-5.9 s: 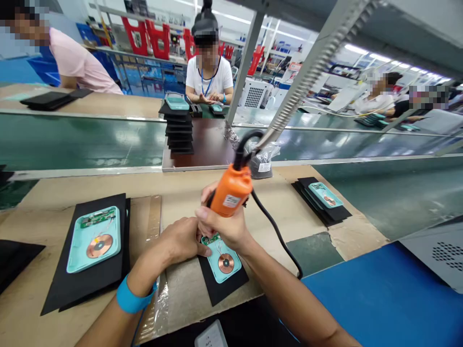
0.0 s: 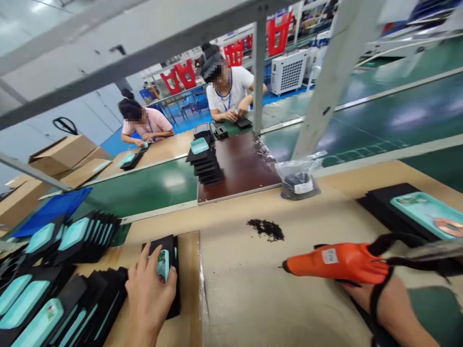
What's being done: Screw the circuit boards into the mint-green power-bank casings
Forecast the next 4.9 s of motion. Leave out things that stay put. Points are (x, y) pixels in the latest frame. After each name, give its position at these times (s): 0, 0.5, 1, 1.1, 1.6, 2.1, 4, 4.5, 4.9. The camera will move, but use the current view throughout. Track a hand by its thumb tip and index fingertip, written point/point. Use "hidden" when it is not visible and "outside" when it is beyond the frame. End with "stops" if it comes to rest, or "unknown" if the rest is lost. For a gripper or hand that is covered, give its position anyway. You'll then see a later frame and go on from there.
orange electric screwdriver: (336, 263) (333, 261) (333, 261) (333, 261) (333, 261) (333, 261) (333, 261) (333, 261) (307, 255)
mint-green casing on black foam pad: (163, 266) (254, 291) (258, 307) (255, 304) (251, 303) (251, 303) hidden (248, 292) (248, 292)
left hand: (170, 264)/(164, 246) (264, 292)/(255, 265) (252, 335)/(250, 279) (251, 329)/(248, 277) (248, 249)/(254, 239) (257, 229)/(261, 229) (234, 255)/(238, 258) (228, 249)/(232, 253) (237, 257)/(235, 256)
right hand: (343, 271)/(346, 275) (352, 260)/(358, 278) (349, 263)/(358, 281) (346, 264)/(355, 279) (389, 281)/(387, 300) outside unknown

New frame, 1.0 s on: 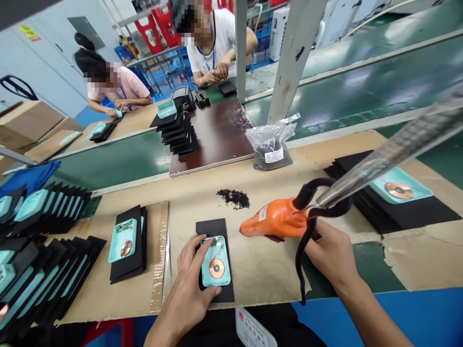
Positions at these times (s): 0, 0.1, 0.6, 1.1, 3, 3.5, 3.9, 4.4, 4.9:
orange electric screwdriver: (276, 220) (276, 220) (276, 220) (276, 220) (276, 220) (276, 220) (246, 211) (212, 195) (200, 209)
mint-green casing on black foam pad: (215, 261) (213, 259) (209, 259) (209, 259) hidden (206, 249) stops
left hand: (207, 282)/(210, 239) (208, 279)/(209, 238) (211, 214)/(219, 205) (224, 196)/(229, 196) (199, 220)/(203, 223) (192, 215)/(196, 218) (196, 220)/(198, 221) (187, 219)/(197, 229) (196, 222)/(203, 218)
right hand: (298, 222)/(304, 237) (296, 223)/(302, 235) (325, 233)/(321, 249) (262, 323)/(260, 334) unknown

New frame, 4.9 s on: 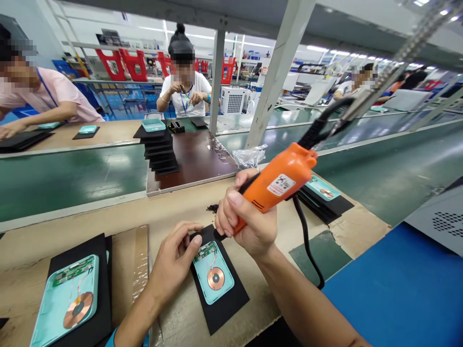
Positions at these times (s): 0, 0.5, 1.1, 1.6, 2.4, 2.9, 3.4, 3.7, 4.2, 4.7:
orange electric screwdriver: (268, 189) (234, 189) (228, 192) (228, 192) (266, 182) (263, 183) (261, 185) (255, 183) (295, 201) (304, 198)
mint-green casing on black foam pad: (213, 272) (213, 273) (214, 273) (211, 273) (216, 262) stops
left hand: (202, 237)/(205, 235) (204, 251)/(204, 249) (204, 251)/(204, 250) (203, 251)/(204, 250) (209, 220)/(212, 222) (215, 212)/(218, 214) (212, 210)/(217, 213) (202, 225)/(204, 233) (213, 231)/(204, 245) (211, 235)/(205, 243)
right hand: (228, 191)/(240, 186) (198, 206)/(213, 199) (195, 207)/(212, 203) (201, 207)/(211, 195) (239, 189)/(248, 190) unknown

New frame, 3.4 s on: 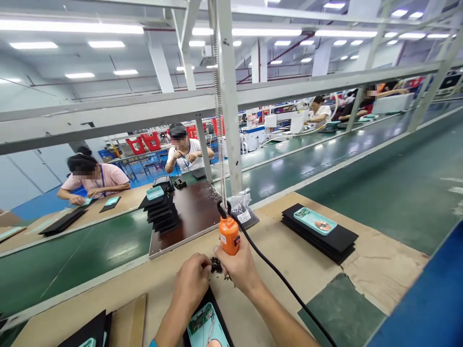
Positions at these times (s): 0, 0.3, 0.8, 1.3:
orange electric screwdriver: (229, 238) (227, 237) (241, 256) (247, 252)
left hand: (204, 267)/(211, 270) (192, 287)/(196, 297) (193, 296)/(194, 314) (189, 301)/(193, 311)
right hand: (212, 247)/(219, 239) (212, 248)/(221, 242) (223, 251)/(228, 248) (230, 249)/(233, 247)

